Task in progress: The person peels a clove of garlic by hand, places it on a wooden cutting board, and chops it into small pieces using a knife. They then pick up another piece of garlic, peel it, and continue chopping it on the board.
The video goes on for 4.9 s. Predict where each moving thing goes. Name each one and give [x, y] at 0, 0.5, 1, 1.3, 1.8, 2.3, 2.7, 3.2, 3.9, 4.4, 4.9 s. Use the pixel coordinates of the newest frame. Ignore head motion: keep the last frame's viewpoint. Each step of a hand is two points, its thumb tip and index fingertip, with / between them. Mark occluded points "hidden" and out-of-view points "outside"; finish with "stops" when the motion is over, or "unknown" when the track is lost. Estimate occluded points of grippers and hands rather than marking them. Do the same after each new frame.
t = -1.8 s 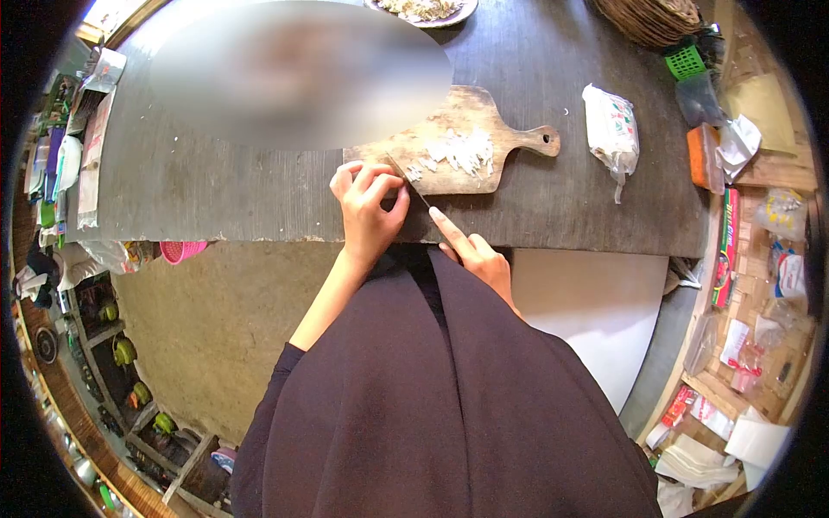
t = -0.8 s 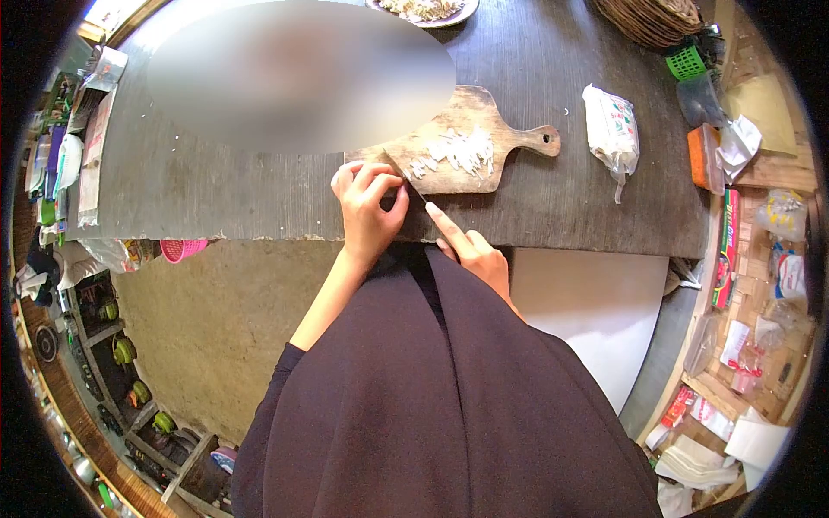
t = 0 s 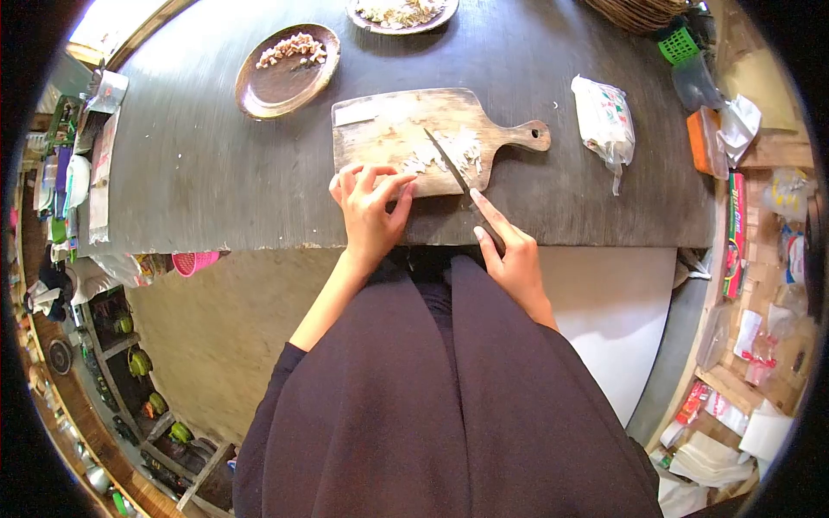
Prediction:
kitchen knife with dark handle: [466, 189] [467, 192] [450, 202] [441, 198] [464, 187] [457, 196] [453, 198] [447, 200] [444, 198] [440, 192] [439, 193]
pale garlic piece: hidden hidden [377, 139] [363, 150] [409, 176] stops
left hand: [407, 189]/[412, 176] [419, 161]/[416, 148] [365, 143]/[360, 139] [354, 153]/[349, 152] [407, 176]/[399, 175] [417, 181]/[413, 169] stops
right hand: [479, 230]/[478, 192] [479, 233]/[479, 196] [474, 240]/[464, 202] [467, 236]/[454, 198] [483, 226]/[475, 188] [476, 239]/[468, 200] [473, 242]/[463, 204] [463, 243]/[456, 206] [459, 242]/[453, 203] [456, 235]/[450, 196] [454, 235]/[448, 197]

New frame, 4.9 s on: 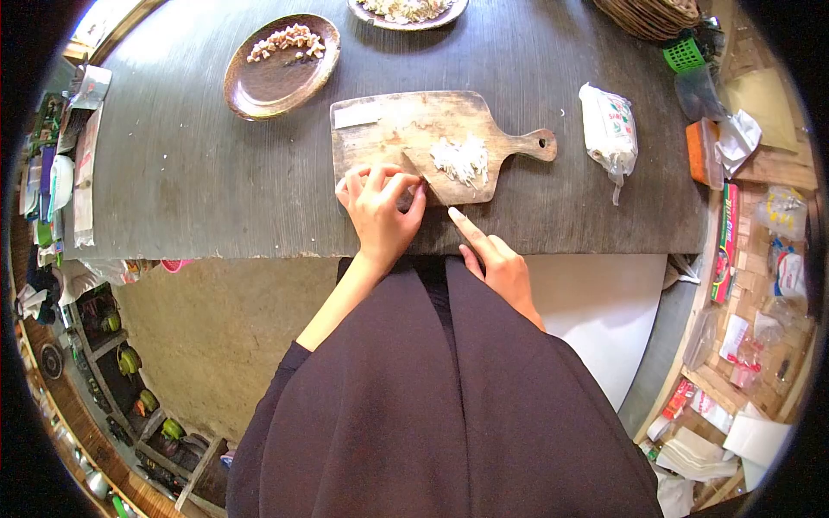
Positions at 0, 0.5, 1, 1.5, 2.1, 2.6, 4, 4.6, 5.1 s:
kitchen knife with dark handle: [446, 205] [445, 203] [443, 202] [440, 202] [449, 214] [453, 220] stops
right hand: [460, 248]/[456, 210] [464, 250]/[457, 210] [460, 245]/[456, 205] [457, 247]/[452, 207] [459, 257]/[459, 220] [462, 262]/[464, 225] [469, 269]/[467, 232] [466, 265]/[464, 227] [467, 271]/[464, 235]

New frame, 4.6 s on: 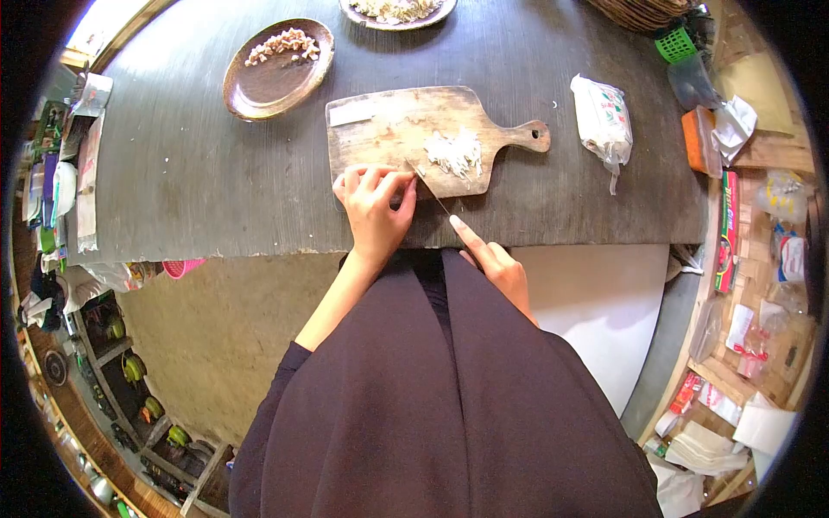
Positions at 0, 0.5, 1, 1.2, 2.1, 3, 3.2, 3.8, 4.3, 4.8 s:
right hand: [463, 256]/[459, 218] [464, 263]/[459, 226] [464, 258]/[459, 221] [460, 262]/[457, 227] [464, 265]/[458, 227] [453, 258]/[449, 222] [454, 260]/[447, 226] [456, 269]/[454, 234] [454, 261]/[447, 224] [460, 269]/[449, 229]

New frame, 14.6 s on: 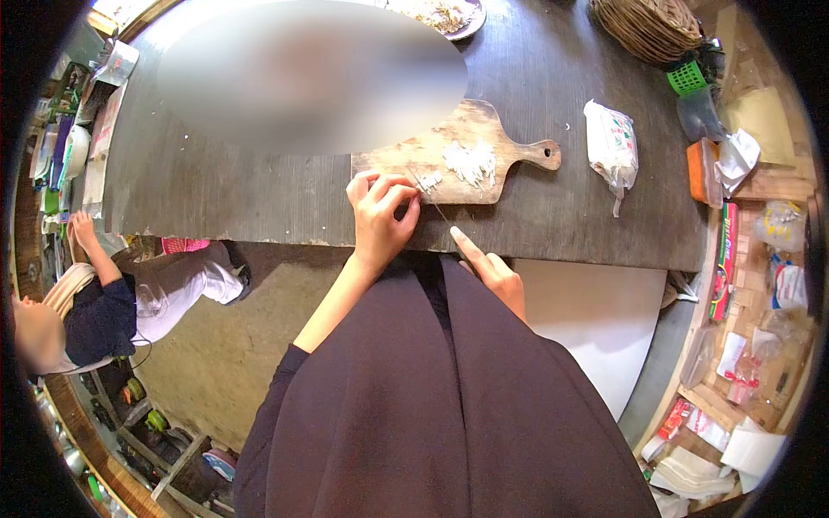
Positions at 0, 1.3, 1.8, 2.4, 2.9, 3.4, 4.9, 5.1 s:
kitchen knife with dark handle: [448, 223] [454, 215] [500, 202] [494, 198] [473, 211] [481, 187] [459, 158] [457, 158]
pale garlic piece: hidden hidden hidden [378, 114] [378, 114] [417, 185] [430, 196] [431, 195]
left hand: [412, 199]/[412, 195] [415, 199]/[412, 193] [435, 192]/[441, 174] [377, 123]/[369, 102] [375, 120]/[369, 111] [414, 181]/[412, 174] [421, 200]/[409, 181] [427, 203]/[414, 184]
right hand: [457, 266]/[456, 229] [462, 257]/[463, 219] [509, 249]/[510, 213] [506, 233]/[512, 190] [487, 245]/[485, 204] [484, 225]/[494, 183] [443, 200]/[464, 150] [443, 200]/[463, 151]

